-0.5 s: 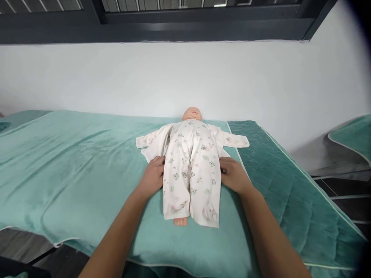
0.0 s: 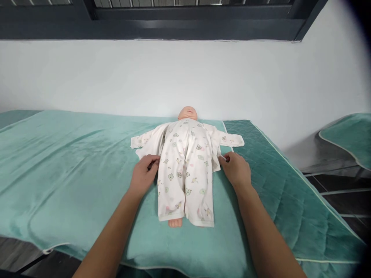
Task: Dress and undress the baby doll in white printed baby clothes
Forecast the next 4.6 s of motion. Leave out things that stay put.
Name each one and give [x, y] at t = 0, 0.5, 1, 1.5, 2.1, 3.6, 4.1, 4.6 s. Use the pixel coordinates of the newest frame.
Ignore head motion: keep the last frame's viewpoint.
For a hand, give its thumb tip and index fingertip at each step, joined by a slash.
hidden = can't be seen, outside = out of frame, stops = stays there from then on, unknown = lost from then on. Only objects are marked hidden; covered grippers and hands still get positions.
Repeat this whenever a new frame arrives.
white printed baby shirt: [187, 130] [184, 129] [178, 133] [182, 141] [187, 139] [187, 143] stops
left hand: [156, 162]/[162, 160] [146, 158]/[139, 154] [142, 150]/[143, 146] [158, 133]/[158, 134] [189, 125]/[195, 122] [185, 119]/[186, 119] stops
right hand: [221, 157]/[224, 160] [242, 150]/[238, 150] [205, 123]/[203, 128] [192, 122]/[191, 124] [197, 120]/[196, 120] [190, 121]/[188, 118] [189, 123]/[187, 119] [189, 125]/[187, 120]

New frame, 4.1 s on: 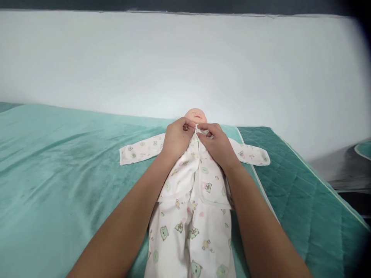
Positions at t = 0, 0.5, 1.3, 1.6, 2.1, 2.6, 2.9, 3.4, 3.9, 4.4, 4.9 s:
left hand: [192, 129]/[195, 128] [195, 130]/[195, 126] [191, 130]/[197, 126] [190, 130]/[198, 128] [189, 129]/[198, 127] [193, 143]/[196, 144] [194, 143]/[196, 144] [194, 142]/[196, 145] [199, 142]/[198, 149] [196, 144]/[196, 149] [197, 146]/[197, 152]
right hand: [199, 134]/[196, 128] [199, 137]/[196, 129] [204, 134]/[198, 132] [205, 133]/[196, 132] [205, 133]/[200, 127] [202, 147]/[200, 147] [203, 148]/[200, 145] [204, 147]/[201, 142] [199, 151]/[200, 143] [198, 153]/[199, 142] [198, 154]/[196, 142]

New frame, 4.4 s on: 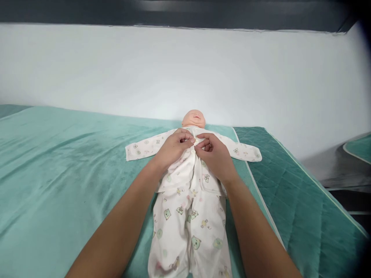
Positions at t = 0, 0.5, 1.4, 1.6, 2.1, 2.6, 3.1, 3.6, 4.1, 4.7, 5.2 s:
left hand: [194, 140]/[195, 144] [195, 141]/[195, 146] [193, 143]/[194, 143] [193, 144]/[194, 145] [193, 139]/[198, 138] [199, 159]/[195, 158] [202, 155]/[196, 158] [198, 156]/[195, 155] [196, 159]/[194, 155] [201, 159]/[194, 157] [197, 160]/[196, 156]
right hand: [197, 148]/[197, 138] [196, 148]/[194, 139] [201, 143]/[199, 139] [200, 145]/[199, 139] [201, 145]/[202, 148] [204, 158]/[206, 165] [204, 150]/[202, 156] [200, 153]/[199, 156] [197, 163]/[198, 157] [192, 166]/[196, 161] [200, 159]/[198, 157]

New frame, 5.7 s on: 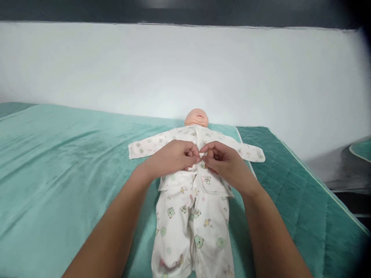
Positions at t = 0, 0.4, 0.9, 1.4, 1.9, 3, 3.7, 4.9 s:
left hand: [200, 159]/[198, 163] [197, 142]/[192, 150] [192, 137]/[198, 128] [197, 140]/[202, 131] [198, 141]/[201, 132] [198, 141]/[199, 130] [193, 140]/[199, 130] [194, 141]/[198, 132]
right hand: [205, 158]/[202, 154] [222, 141]/[220, 141] [214, 145]/[211, 136] [203, 149]/[201, 136] [203, 149]/[200, 135] [200, 138]/[197, 130] [193, 160]/[196, 166] [192, 173]/[192, 180]

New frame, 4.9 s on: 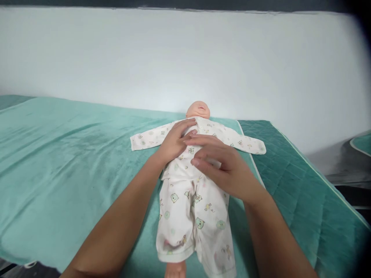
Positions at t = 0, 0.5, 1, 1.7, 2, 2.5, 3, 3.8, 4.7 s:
white printed baby pants: [194, 218] [194, 218] [190, 209] [194, 213] [195, 211] [194, 219] [194, 226] stops
left hand: [196, 131]/[200, 122] [175, 211]/[184, 188] [157, 265]/[166, 264] outside/[213, 270] outside/[213, 271] outside [137, 167]/[136, 152] [129, 141]/[134, 136] [134, 143]/[133, 134]
right hand: [195, 159]/[194, 166] [197, 243]/[188, 223] [194, 262]/[185, 259] outside/[233, 271] [231, 276]/[228, 269] outside [248, 213]/[244, 199] [257, 151]/[260, 147] [273, 151]/[271, 146]

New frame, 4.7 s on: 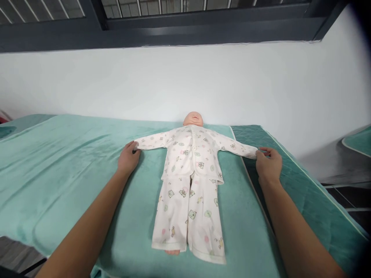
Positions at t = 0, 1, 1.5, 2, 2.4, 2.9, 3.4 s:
white printed baby pants: [189, 214] [189, 214] [189, 214] [189, 211] [190, 200] stops
left hand: [139, 149]/[138, 142] [133, 153]/[136, 145] [132, 152]/[136, 145] [175, 153]/[176, 159] [174, 147]/[176, 148] [164, 147]/[163, 146] [153, 146]/[150, 143]
right hand: [259, 151]/[258, 147] [227, 161]/[224, 165] [223, 157]/[221, 160] [212, 152]/[211, 158] [212, 145]/[208, 149] [215, 149]/[215, 151] [231, 149]/[237, 147]

